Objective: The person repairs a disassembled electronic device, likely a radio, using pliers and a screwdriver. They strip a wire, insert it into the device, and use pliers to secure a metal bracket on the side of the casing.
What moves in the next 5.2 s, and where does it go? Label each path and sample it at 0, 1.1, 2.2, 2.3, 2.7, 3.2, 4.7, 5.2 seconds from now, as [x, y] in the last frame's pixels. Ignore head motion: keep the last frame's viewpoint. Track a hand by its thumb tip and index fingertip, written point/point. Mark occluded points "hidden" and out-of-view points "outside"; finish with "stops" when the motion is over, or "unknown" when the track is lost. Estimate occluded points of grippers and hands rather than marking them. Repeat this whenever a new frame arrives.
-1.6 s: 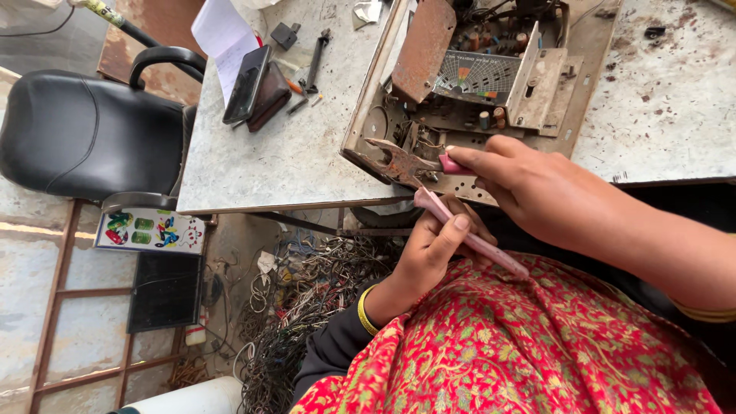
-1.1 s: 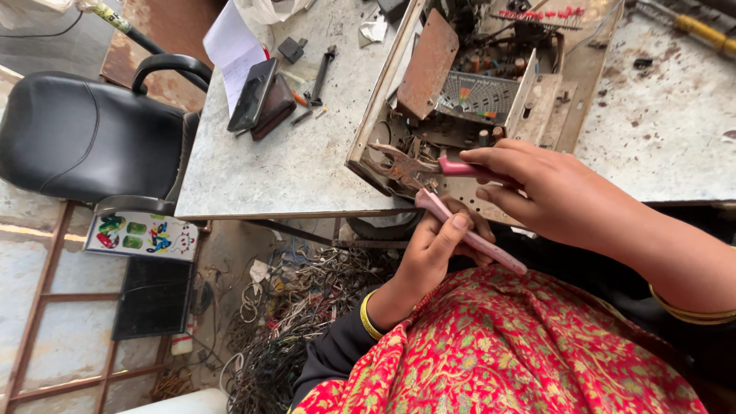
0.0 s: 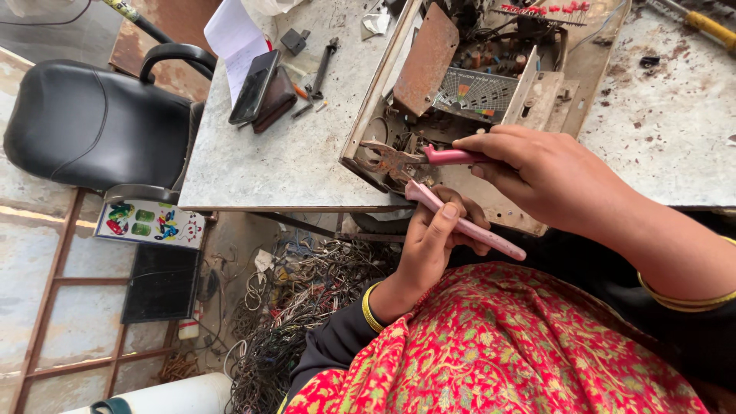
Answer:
pink-handled pliers: [428, 178] [420, 183] [413, 179] [414, 179] [422, 179] [422, 180] stops
left hand: [448, 205]/[461, 214] [400, 162]/[411, 154] [395, 159]/[416, 136] [403, 157]/[422, 132] [432, 176]/[421, 117] [432, 176]/[425, 120] [394, 159]/[426, 143] [340, 207]/[360, 207]
right hand: [479, 171]/[463, 144] [467, 296]/[476, 164] [463, 241]/[471, 168] [463, 240]/[471, 167] [482, 209]/[469, 162] [492, 189]/[475, 155] [549, 151]/[450, 187] [528, 151]/[448, 178]

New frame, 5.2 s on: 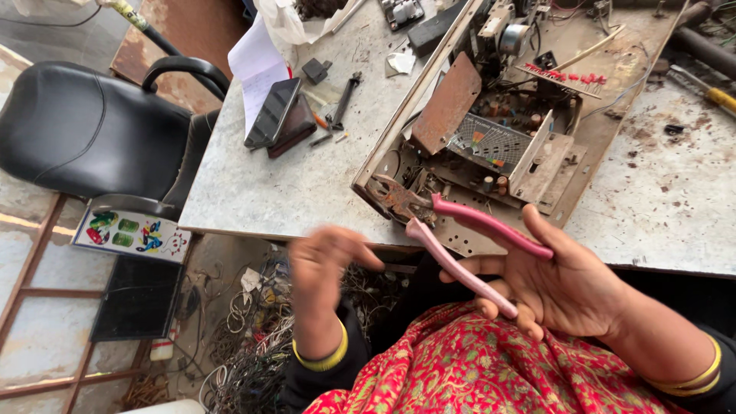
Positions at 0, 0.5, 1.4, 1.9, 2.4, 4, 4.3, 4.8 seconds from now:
pink-handled pliers: [432, 220] [424, 213] [430, 219] [439, 214] [441, 207] outside stops
metal radio cassette chassis: [520, 106] [506, 103] [499, 100] [499, 99] [499, 96] [494, 109] [501, 100] [526, 98]
left hand: [347, 236]/[366, 237] [346, 174]/[353, 165] [352, 176]/[356, 171] [353, 175]/[358, 175] [352, 174]/[357, 177] [335, 167]/[342, 163] [336, 166]/[343, 162] [347, 160]/[357, 156]
right hand: [532, 198]/[453, 216] [511, 196]/[446, 209] [495, 213]/[449, 261] [505, 211]/[465, 225] [487, 229]/[470, 204] [655, 191]/[664, 178] [680, 204]/[678, 189] [673, 201]/[679, 192]

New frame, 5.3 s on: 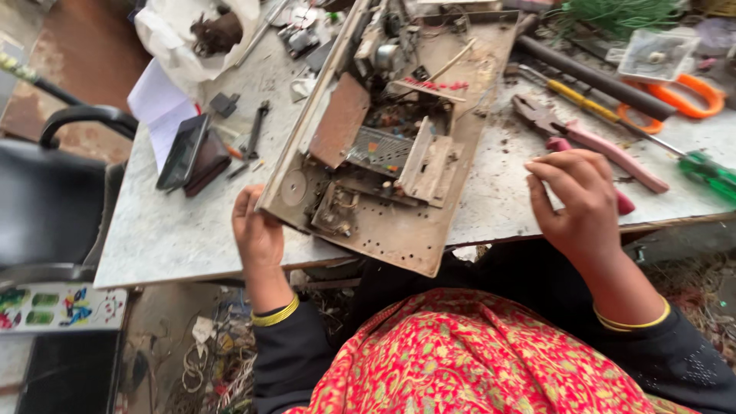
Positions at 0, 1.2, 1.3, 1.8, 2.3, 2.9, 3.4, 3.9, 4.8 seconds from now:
metal radio cassette chassis: [397, 120] [318, 181] [316, 184] [308, 186] [313, 185] [333, 147] [362, 136] [392, 126] [412, 127]
left hand: [254, 200]/[261, 193] [343, 244]/[335, 232] [342, 245]/[334, 233] [328, 251]/[320, 243] [329, 248]/[326, 242] [343, 232]/[334, 225] [351, 226]/[347, 221] [356, 224]/[357, 222] [302, 234]/[307, 210]
right hand: [534, 177]/[534, 170] [384, 241]/[386, 228] [386, 243]/[386, 229] [398, 240]/[395, 236] [402, 242]/[400, 233] [399, 235]/[395, 215] [391, 238]/[384, 220] [398, 243]/[393, 221] [641, 167]/[651, 150]

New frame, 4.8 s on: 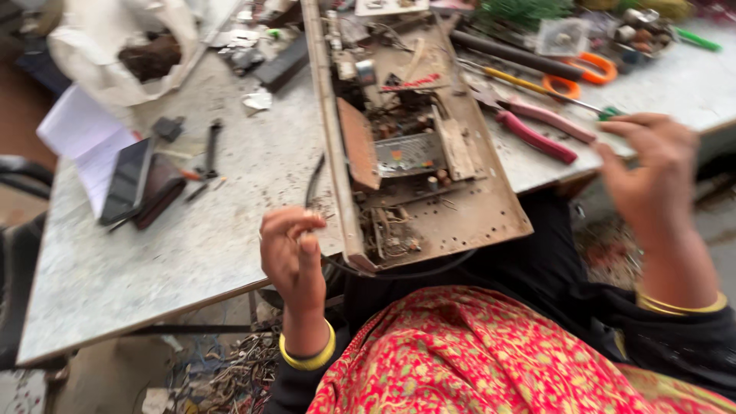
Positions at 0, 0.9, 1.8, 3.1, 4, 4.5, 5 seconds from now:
metal radio cassette chassis: [408, 127] [424, 140] [348, 182] [337, 125] [323, 115] [325, 112] [347, 116]
long screwdriver with green handle and yellow sleeve: [546, 91] [578, 84] [561, 92] [550, 150] [561, 200] [546, 205] [543, 216]
left hand: [310, 243]/[308, 220] [349, 137]/[355, 176] [327, 235]/[333, 235] [473, 145]/[400, 128] [483, 81]/[477, 83] [490, 81]/[475, 84] [470, 53]/[473, 29]
right hand: [597, 149]/[604, 134] [656, 153]/[660, 136] [623, 166]/[631, 151] [628, 217]/[630, 180] [620, 293]/[586, 264] [600, 293]/[563, 269] [592, 307]/[562, 281]

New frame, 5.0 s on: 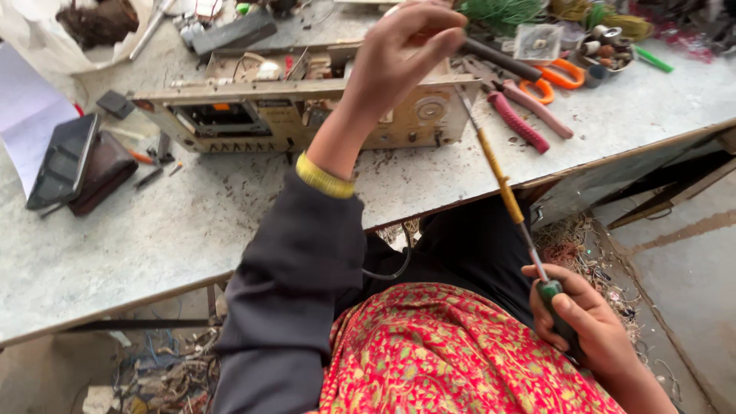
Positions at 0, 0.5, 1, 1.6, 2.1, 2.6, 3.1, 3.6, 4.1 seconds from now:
long screwdriver with green handle and yellow sleeve: [514, 210] [466, 257] [446, 252] [433, 233] [335, 235] [345, 239] [338, 208] [320, 211] [399, 205]
left hand: [457, 42]/[459, 20] [346, 144]/[366, 140] [344, 177]/[365, 176] [442, 272]/[471, 217] [341, 226]/[371, 276] [319, 235]/[371, 231] [330, 203]/[381, 214] [303, 196]/[364, 210] [377, 174]/[391, 140]
right hand: [557, 297]/[529, 273] [530, 321]/[505, 296] [520, 305]/[490, 292] [503, 290]/[468, 287] [430, 302]/[419, 301] [436, 306]/[421, 298] [461, 290]/[439, 268] [462, 288]/[436, 266] [479, 263]/[467, 241]

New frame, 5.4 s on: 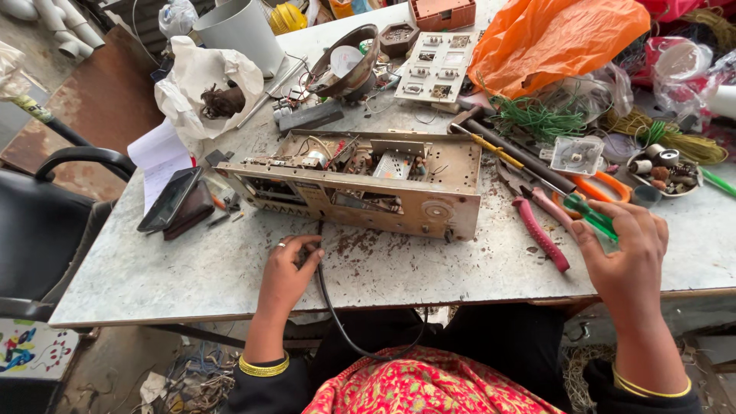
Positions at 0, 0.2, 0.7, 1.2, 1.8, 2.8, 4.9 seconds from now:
left hand: [321, 254]/[318, 241] [321, 247]/[319, 239] [320, 250]/[319, 246] [319, 250]/[319, 246] [319, 250]/[317, 247] [319, 255]/[319, 251] [316, 265]/[317, 259]
right hand: [577, 225]/[593, 211] [582, 226]/[599, 215] [598, 218]/[605, 219] [615, 213]/[612, 212] [620, 212]/[617, 210] [631, 207]/[635, 207] [646, 216]/[640, 208]

